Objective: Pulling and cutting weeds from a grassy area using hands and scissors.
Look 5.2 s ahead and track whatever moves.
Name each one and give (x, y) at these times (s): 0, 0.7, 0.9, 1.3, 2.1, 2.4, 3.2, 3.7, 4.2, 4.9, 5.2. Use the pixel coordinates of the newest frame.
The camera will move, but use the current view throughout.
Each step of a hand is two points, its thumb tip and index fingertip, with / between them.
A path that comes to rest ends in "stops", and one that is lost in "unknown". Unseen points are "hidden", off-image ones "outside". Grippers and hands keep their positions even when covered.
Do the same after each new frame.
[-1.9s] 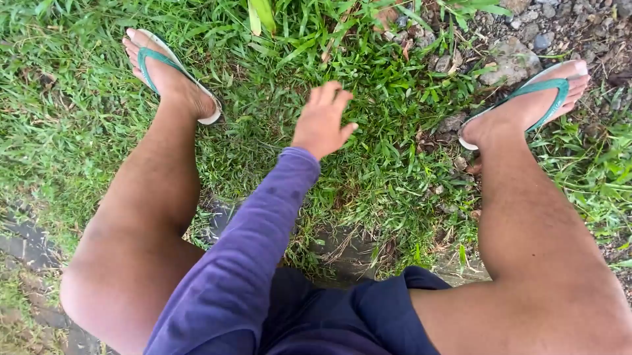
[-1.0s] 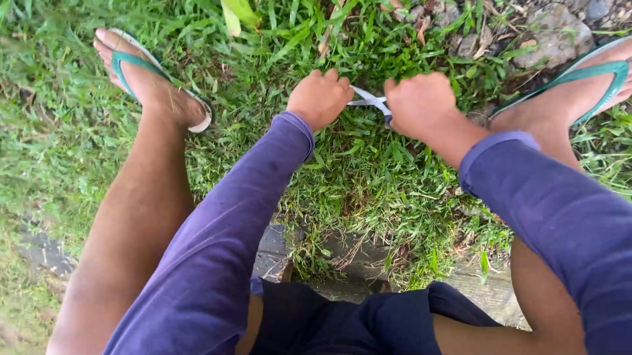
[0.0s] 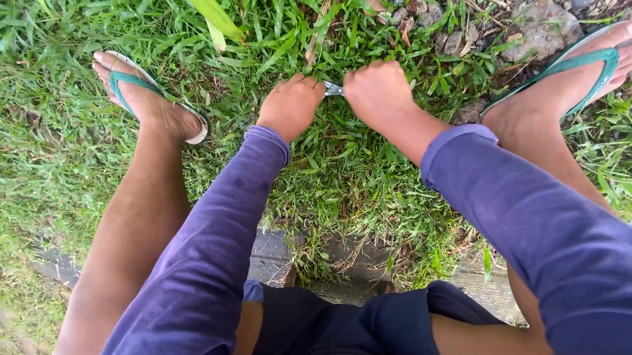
black-handled metal scissors: (336, 90) (401, 156) (404, 149) (423, 138) (428, 97) (486, 87) (446, 91) (472, 93) (451, 88) (455, 91) (460, 96)
left hand: (305, 98)/(319, 92) (150, 161)/(109, 76) (80, 143)/(104, 81) (46, 63)/(99, 88) (123, 167)/(115, 70) (177, 64)/(212, 86) (141, 131)/(126, 71) (331, 75)/(331, 68) (342, 135)/(339, 135) (470, 244)/(491, 234) (342, 170)/(315, 145)
right hand: (369, 79)/(372, 93) (423, 170)/(422, 165) (423, 154)/(414, 145) (447, 154)/(440, 152) (455, 117)/(443, 109) (484, 110)/(485, 96) (464, 126)/(470, 113) (470, 118)/(475, 110) (467, 111)/(454, 98) (464, 110)/(460, 93) (468, 124)/(470, 101)

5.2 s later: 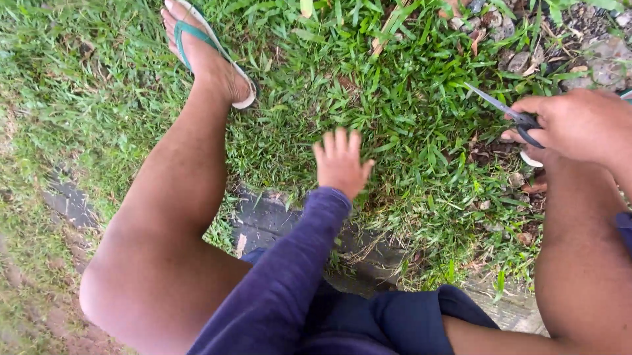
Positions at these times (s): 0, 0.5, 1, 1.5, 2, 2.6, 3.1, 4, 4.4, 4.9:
black-handled metal scissors: (510, 111) (371, 167) (353, 160) (382, 170) (351, 186) (391, 201) (430, 155) (349, 126) (394, 148) (393, 120)
left hand: (376, 159)/(355, 131) (331, 165)/(332, 154) (327, 167)/(335, 158) (316, 190)/(322, 188) (329, 178)/(323, 185) (599, 216)/(598, 167) (411, 146)/(414, 137) (325, 115)/(330, 114) (312, 89)/(308, 75) (312, 79)/(325, 86)
right hand: (512, 139)/(517, 118) (393, 173)/(401, 168) (367, 170)/(375, 176) (403, 176)/(408, 168) (372, 196)/(381, 203) (420, 220)/(411, 218) (449, 166)/(459, 167) (366, 140)/(370, 135) (412, 162)/(416, 155) (414, 135)/(422, 125)

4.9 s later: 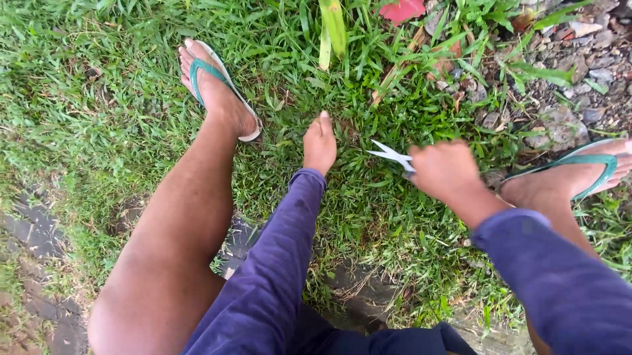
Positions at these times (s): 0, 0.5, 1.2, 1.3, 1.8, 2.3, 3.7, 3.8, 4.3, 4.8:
black-handled metal scissors: (399, 158) hidden hidden hidden (534, 158) (468, 130) (454, 125) (455, 126) (506, 171) (454, 168)
left hand: (326, 118)/(334, 124) (336, 126)/(338, 138) outside outside (452, 142)/(457, 106) (431, 116)/(431, 117) (431, 116)/(425, 112) (438, 115)/(432, 111) (441, 174)/(424, 155) (417, 162)/(422, 162)
right hand: (418, 172)/(424, 164) (359, 161)/(358, 168) (456, 226)/(460, 220) (475, 224)/(478, 218) (540, 182)/(564, 171) (479, 145)/(489, 141) (478, 139)/(480, 146) (476, 143)/(479, 152) (529, 191)/(535, 172) (475, 169)/(482, 177)

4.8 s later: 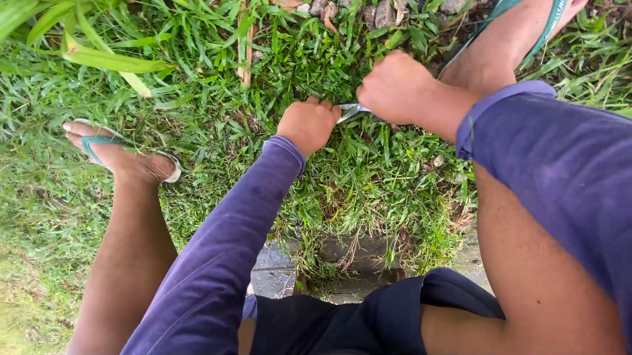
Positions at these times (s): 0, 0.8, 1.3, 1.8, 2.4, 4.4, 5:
black-handled metal scissors: (355, 108) (430, 67) (384, 81) (404, 61) (429, 36) hidden (601, 195)
left hand: (323, 120)/(333, 113) (367, 97)/(354, 78) (327, 69)/(319, 75) (396, 52)/(369, 20) (376, 37)/(380, 30) (162, 188)/(78, 175) (349, 173)/(353, 147)
right hand: (379, 96)/(391, 101) (454, 81)/(471, 69) (418, 75)/(431, 83) unknown

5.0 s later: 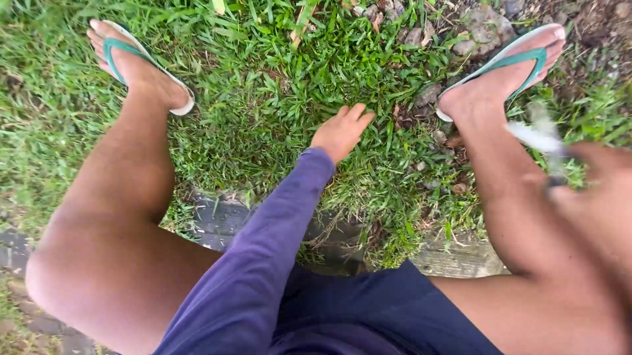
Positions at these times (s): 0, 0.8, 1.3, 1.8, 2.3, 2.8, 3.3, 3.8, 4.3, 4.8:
black-handled metal scissors: (551, 148) (361, 118) (441, 92) (421, 151) (410, 163) (381, 172) (392, 141) (372, 143) (379, 164) (372, 156)
left hand: (358, 139)/(369, 117) (340, 106)/(345, 109) (361, 135)/(355, 141) (355, 158)/(353, 147) (367, 161)/(357, 154) (349, 150)/(358, 144) (365, 145)/(351, 137) (340, 137)/(345, 135) (350, 159)/(338, 136) (340, 134)/(349, 131)
right hand: (551, 202)/(574, 175) (374, 131)/(377, 130) (433, 108)/(449, 105) (428, 172)/(432, 152) (422, 183)/(431, 161) (395, 181)/(402, 182) (412, 151)/(413, 138) (387, 150)/(394, 156) (392, 182)/(398, 167) (378, 174)/(390, 161)

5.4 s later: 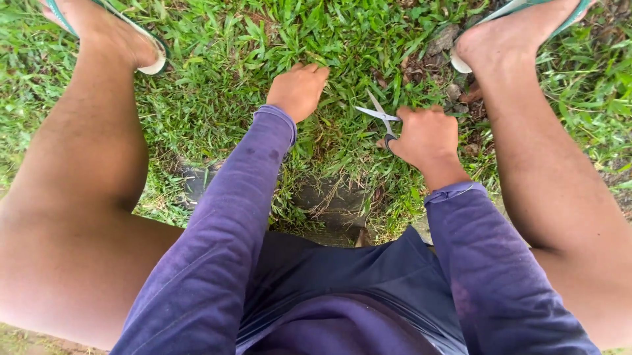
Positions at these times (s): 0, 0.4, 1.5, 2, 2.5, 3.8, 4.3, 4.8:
black-handled metal scissors: (384, 116) (350, 111) (520, 87) (364, 91) (352, 103) (320, 154) (303, 142) (356, 112)
left hand: (323, 83)/(325, 73) (334, 83)/(331, 77) (412, 153)/(417, 152) (309, 80)/(314, 76) (309, 65)/(314, 67) (291, 134)/(295, 133) (279, 113)/(285, 111) (232, 61)/(189, 36)
right hand: (381, 145)/(404, 121) (372, 118)/(370, 128) (490, 106)/(511, 91) (369, 119)/(391, 95) (356, 116)/(373, 116) (334, 173)/(338, 151) (320, 155)/(322, 150) (345, 134)/(368, 121)

